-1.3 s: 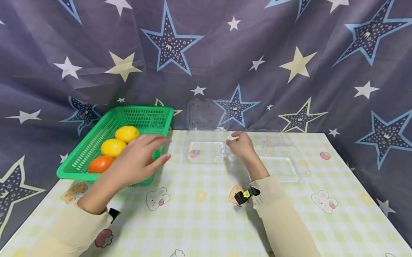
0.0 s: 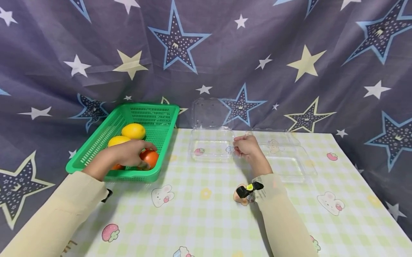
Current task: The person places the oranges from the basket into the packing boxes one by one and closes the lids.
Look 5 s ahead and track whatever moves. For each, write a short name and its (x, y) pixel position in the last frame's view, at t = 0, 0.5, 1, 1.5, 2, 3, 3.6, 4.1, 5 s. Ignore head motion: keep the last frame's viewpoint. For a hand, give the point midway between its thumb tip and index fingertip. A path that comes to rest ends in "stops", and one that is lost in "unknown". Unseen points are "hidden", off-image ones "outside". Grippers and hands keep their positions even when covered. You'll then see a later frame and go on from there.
orange: (149, 159) (148, 158) (151, 141) (168, 122) (198, 125) (209, 141) (210, 144) (211, 144) (205, 142)
left hand: (150, 159) (149, 159) (152, 142) (168, 124) (197, 128) (208, 140) (209, 142) (210, 137) (159, 125)

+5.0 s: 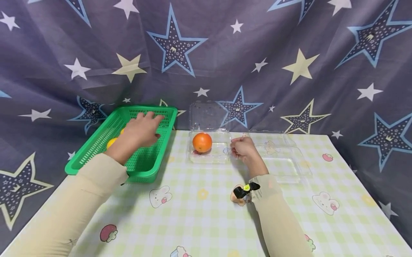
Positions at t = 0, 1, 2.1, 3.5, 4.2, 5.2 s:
yellow lemon: (113, 143) (124, 149) (133, 152) (162, 118) (200, 127) (224, 143)
left hand: (157, 127) (126, 147) (133, 154) (163, 120) (201, 130) (222, 145)

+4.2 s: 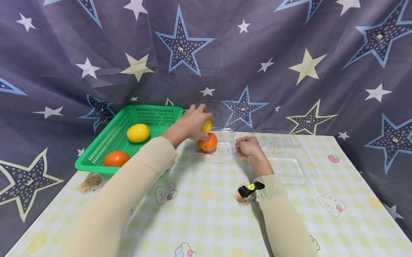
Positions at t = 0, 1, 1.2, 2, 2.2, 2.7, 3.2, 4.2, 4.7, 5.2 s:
yellow lemon: (206, 126) (230, 142) (228, 144) (228, 146) (228, 146) (225, 144) stops
left hand: (206, 129) (227, 144) (226, 145) (225, 146) (225, 146) (224, 135) (199, 113) (187, 115) (187, 116) (189, 120)

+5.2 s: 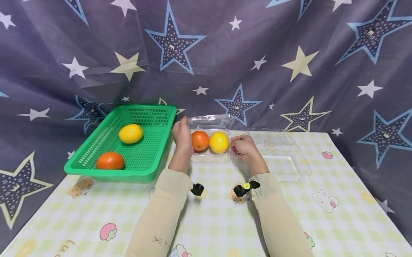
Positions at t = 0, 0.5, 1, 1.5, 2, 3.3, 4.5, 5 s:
left hand: (182, 120) (183, 126) (183, 134) (183, 142) stops

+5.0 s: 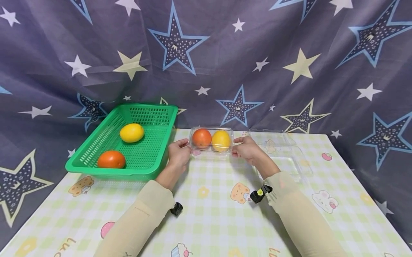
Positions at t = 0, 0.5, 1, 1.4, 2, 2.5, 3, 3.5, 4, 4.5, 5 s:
orange: (111, 160) (111, 160) (111, 160) (111, 160) (111, 160) (111, 160) (116, 160) (118, 155) (119, 144) (126, 133) (150, 127)
left hand: (185, 144) (185, 140) (198, 137) (185, 133) (133, 134) (115, 152) (117, 158) (120, 155) (120, 143) (128, 131) (151, 128)
right hand: (227, 145) (229, 144) (247, 139) (268, 141) (287, 144) (290, 151) stops

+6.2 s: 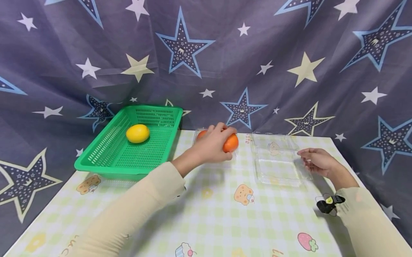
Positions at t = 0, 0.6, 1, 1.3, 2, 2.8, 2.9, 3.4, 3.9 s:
orange: (230, 143) (262, 152) (274, 159) (277, 161) (277, 166) (274, 161) stops
left hand: (229, 144) (259, 152) (272, 158) (276, 163) (276, 168) (269, 158) (260, 151) (210, 125) (158, 117)

